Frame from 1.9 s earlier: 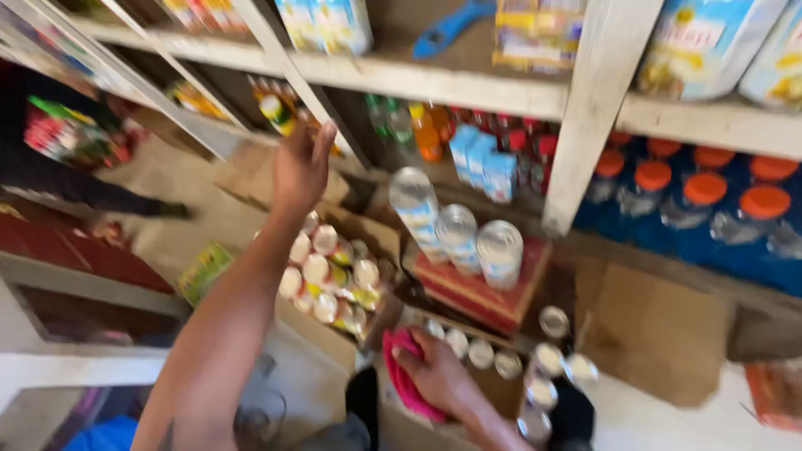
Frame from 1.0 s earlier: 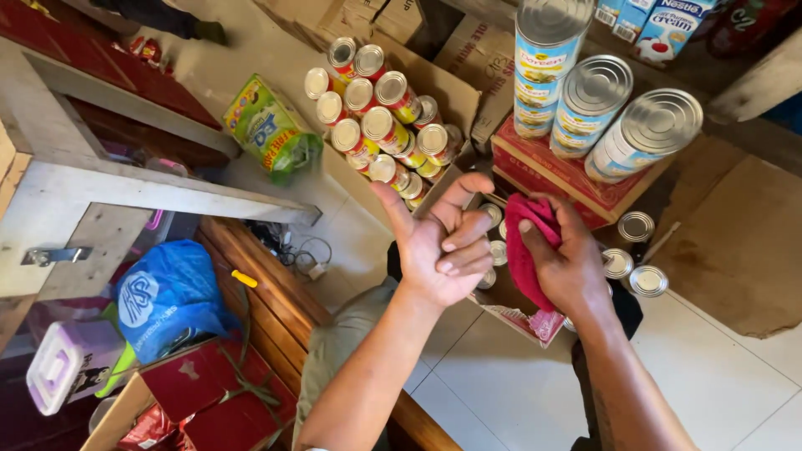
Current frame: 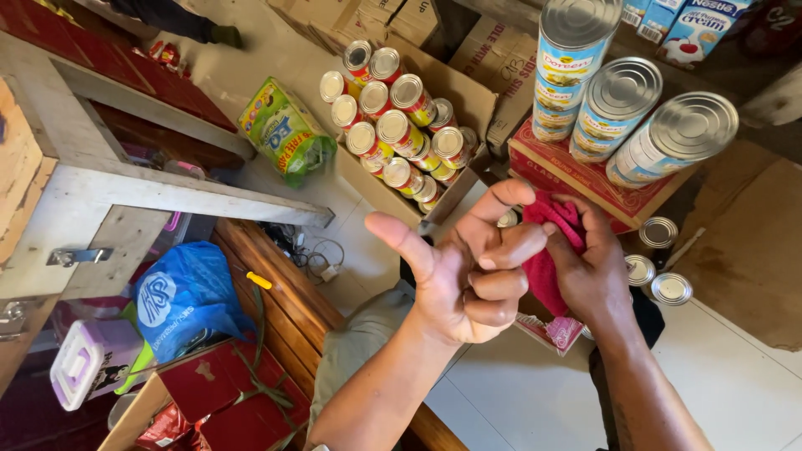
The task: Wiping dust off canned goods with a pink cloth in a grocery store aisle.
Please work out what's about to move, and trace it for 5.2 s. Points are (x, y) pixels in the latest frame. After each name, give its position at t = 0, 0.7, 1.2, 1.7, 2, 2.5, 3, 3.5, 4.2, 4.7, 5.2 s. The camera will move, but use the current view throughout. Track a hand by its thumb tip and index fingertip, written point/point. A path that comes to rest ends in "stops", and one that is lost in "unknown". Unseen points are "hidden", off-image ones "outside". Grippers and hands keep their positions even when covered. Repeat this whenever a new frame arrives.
pink cloth: (551, 248) (572, 247) (575, 229) (565, 216) (581, 221) (570, 211) (569, 198) (549, 197) (544, 213) (545, 210) (535, 213)
blue-and-white labelled can: (497, 270) (497, 270) (515, 269) (528, 268) (534, 268) (509, 204) (522, 193) (526, 199) (530, 204) (531, 207) (536, 202)
left hand: (377, 212)/(517, 202) (387, 196)/(478, 192) (522, 289)/(505, 267) (511, 277)/(501, 267) (538, 289)/(532, 253) (492, 187)/(509, 163) (529, 213)/(520, 155) (549, 209)/(535, 153) (542, 208)/(542, 168) (541, 214)/(543, 169) (536, 206)/(543, 168)
right hand: (548, 234)/(555, 200) (580, 237)/(579, 192) (580, 222)/(578, 187) (568, 216)/(566, 181) (582, 216)/(591, 175) (561, 199)/(588, 184) (566, 195)/(577, 161) (546, 192)/(551, 166) (532, 202)/(544, 193) (534, 199)/(544, 191) (523, 204)/(528, 192)

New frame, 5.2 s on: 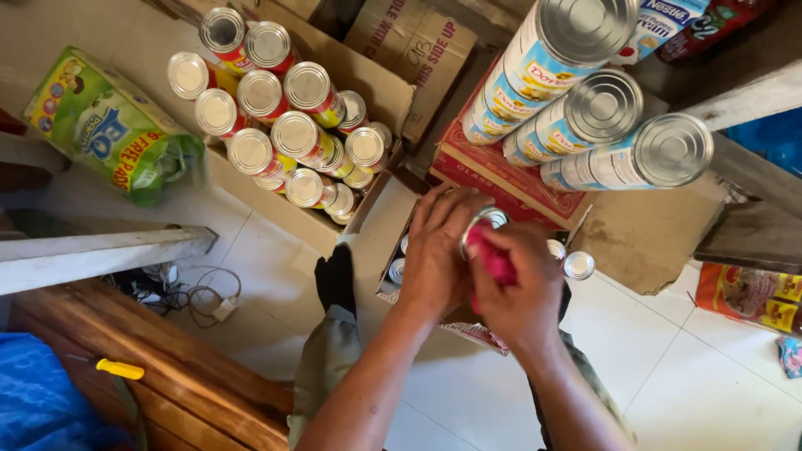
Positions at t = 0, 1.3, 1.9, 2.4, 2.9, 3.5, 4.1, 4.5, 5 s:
pink cloth: (490, 259) (512, 251) (482, 238) (500, 245) (499, 245) (490, 241) (501, 244) (498, 240) (475, 257)
blue-and-white labelled can: (476, 231) (479, 233) (466, 221) (470, 230) (471, 229) (468, 225) stops
left hand: (484, 242)/(492, 200) (476, 246)/(497, 201) (493, 229)/(474, 187) (494, 239)/(491, 199) (483, 254)/(487, 197) (481, 238)/(482, 192) (482, 244)/(491, 194) (485, 234)/(476, 186) (485, 232)/(478, 189)
right hand: (473, 246)/(479, 232) (502, 229)/(525, 215) (482, 238)/(483, 220) (491, 231)/(501, 219) (482, 231)/(492, 220) (479, 241)/(477, 217) (489, 235)/(494, 212) (487, 240)/(489, 223) (459, 256)/(456, 239)

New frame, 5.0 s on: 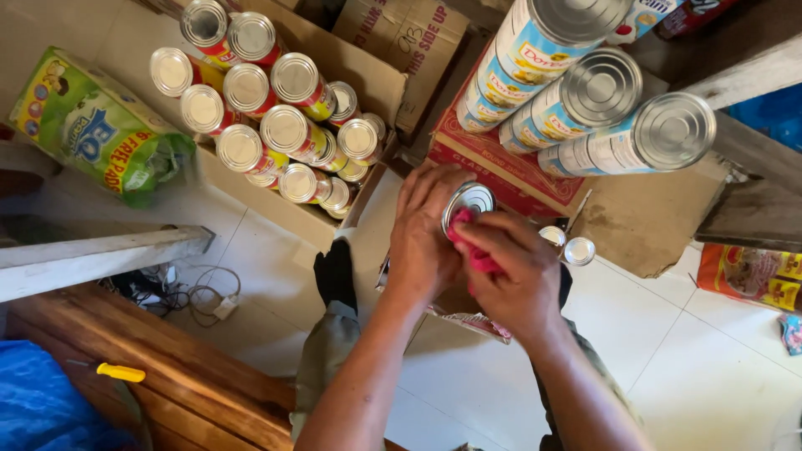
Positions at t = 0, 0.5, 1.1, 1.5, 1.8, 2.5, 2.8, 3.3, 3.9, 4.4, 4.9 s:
pink cloth: (474, 244) (489, 232) (474, 246) (482, 252) (513, 241) (518, 236) (508, 263) (540, 249) (511, 248) (529, 231) (519, 229)
left hand: (483, 217)/(475, 174) (471, 224)/(469, 167) (468, 215)/(474, 170) (497, 232)/(487, 177) (484, 237)/(486, 176) (487, 237)/(490, 176) (500, 224)/(460, 166) (505, 223)/(456, 161) (481, 206)/(464, 170) (475, 234)/(499, 186) (473, 231)/(486, 179)
right hand: (458, 244)/(454, 226) (484, 237)/(474, 224) (462, 243)/(455, 232) (467, 244)/(466, 228) (496, 223)/(501, 206) (501, 217)/(507, 201) (503, 247)/(509, 230) (542, 221)/(548, 192) (490, 228)/(510, 207) (514, 210)/(527, 201) (502, 214)/(516, 208)

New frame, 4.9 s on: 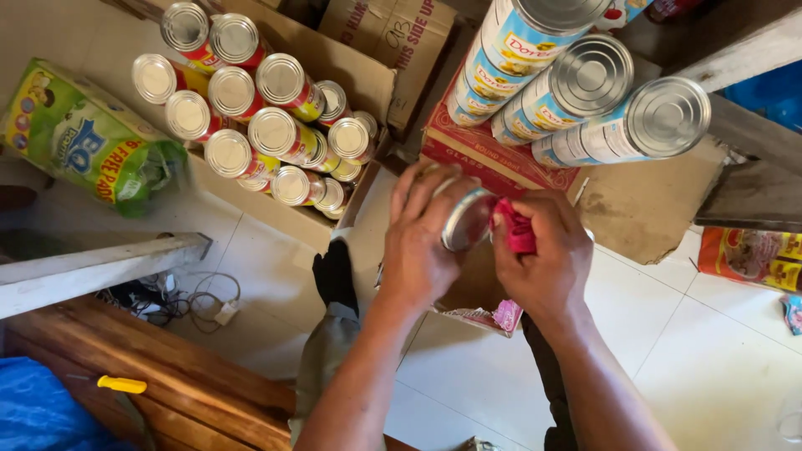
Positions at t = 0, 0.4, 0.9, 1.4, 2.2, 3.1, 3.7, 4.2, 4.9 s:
pink cloth: (515, 227) (512, 244) (511, 233) (505, 229) (498, 230) (476, 251) (486, 252) (480, 250) (503, 240)
blue-and-white labelled can: (462, 214) (462, 212) (462, 212) (462, 210) (468, 221) (458, 206) (462, 206) (447, 195) (469, 210)
left hand: (469, 231)/(479, 177) (478, 221)/(470, 174) (479, 233)/(478, 177) (488, 216)/(470, 176) (484, 241)/(488, 185) (464, 215)/(462, 167) (470, 220)/(468, 164) (461, 219)/(463, 165) (483, 242)/(489, 182)
right hand: (498, 212)/(511, 206) (501, 217)/(509, 205) (497, 208)/(510, 202) (490, 218)/(497, 198) (484, 213)/(483, 204) (457, 239)/(459, 227) (469, 235)/(475, 221) (462, 238)/(466, 225) (488, 221)/(497, 209)

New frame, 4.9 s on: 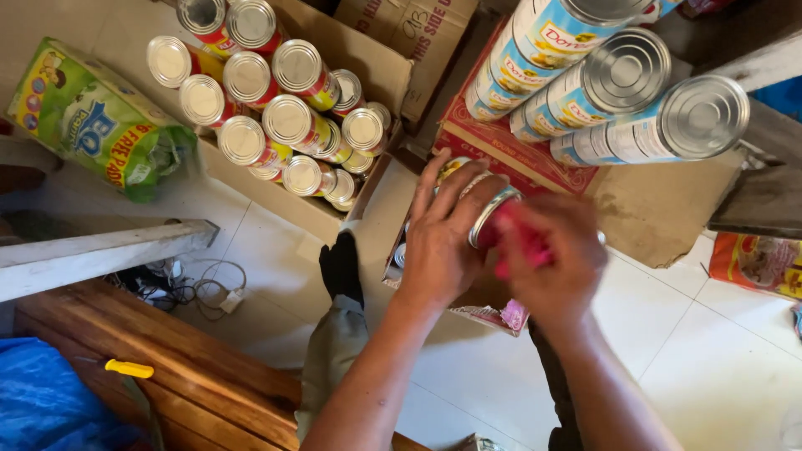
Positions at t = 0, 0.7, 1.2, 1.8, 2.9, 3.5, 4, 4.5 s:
pink cloth: (518, 238) (566, 231) (562, 233) (548, 248) (556, 227) (498, 245) (518, 233) (504, 237)
blue-and-white labelled can: (482, 207) (476, 202) (479, 209) (477, 203) (488, 205) (459, 194) stops
left hand: (496, 239)/(506, 178) (516, 227)/(476, 164) (524, 242)/(479, 168) (500, 217)/(476, 165) (520, 226)/(505, 175) (481, 204)/(455, 151) (482, 223)/(483, 162) (472, 224)/(472, 161)
right hand: (503, 218)/(513, 206) (570, 213)/(596, 182) (568, 219)/(576, 193) (556, 238)/(555, 205) (539, 199)/(566, 196) (487, 238)/(482, 214) (520, 223)/(498, 209) (488, 238)/(476, 226)

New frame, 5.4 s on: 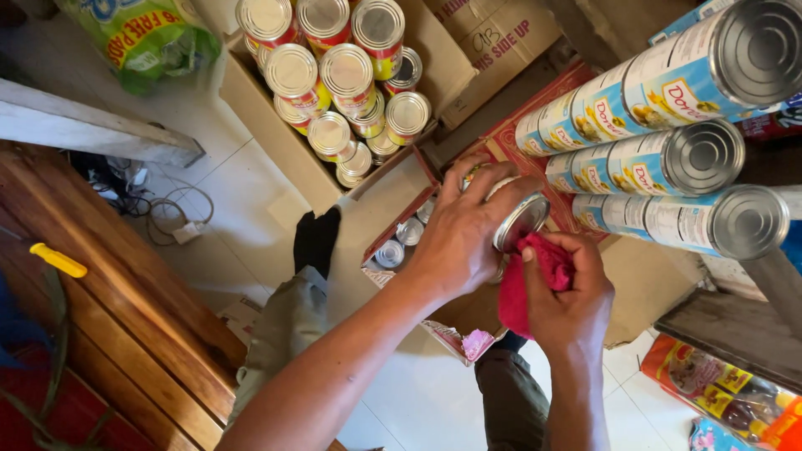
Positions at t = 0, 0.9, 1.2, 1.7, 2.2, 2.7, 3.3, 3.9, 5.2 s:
pink cloth: (531, 281) (541, 276) (550, 274) (529, 289) (561, 273) (578, 272) (570, 278) (521, 281) (537, 270)
blue-and-white labelled can: (510, 213) (521, 225) (517, 227) (515, 228) (524, 238) (529, 243) (524, 231) (511, 221) (507, 216)
left hand: (490, 246)/(537, 184) (517, 246)/(553, 196) (516, 251)/(552, 200) (516, 248)/(548, 200) (522, 257)/(562, 212) (535, 256)/(567, 223) (524, 261)/(572, 222) (497, 244)/(542, 198) (495, 237)/(527, 190)
right hand: (530, 253)/(543, 240) (527, 266)/(537, 249) (540, 258)/(548, 246) (515, 272)/(528, 258) (562, 255)/(564, 244) (569, 246)/(587, 240) (560, 250)/(585, 251) (503, 268)/(512, 254) (520, 250)/(531, 242)

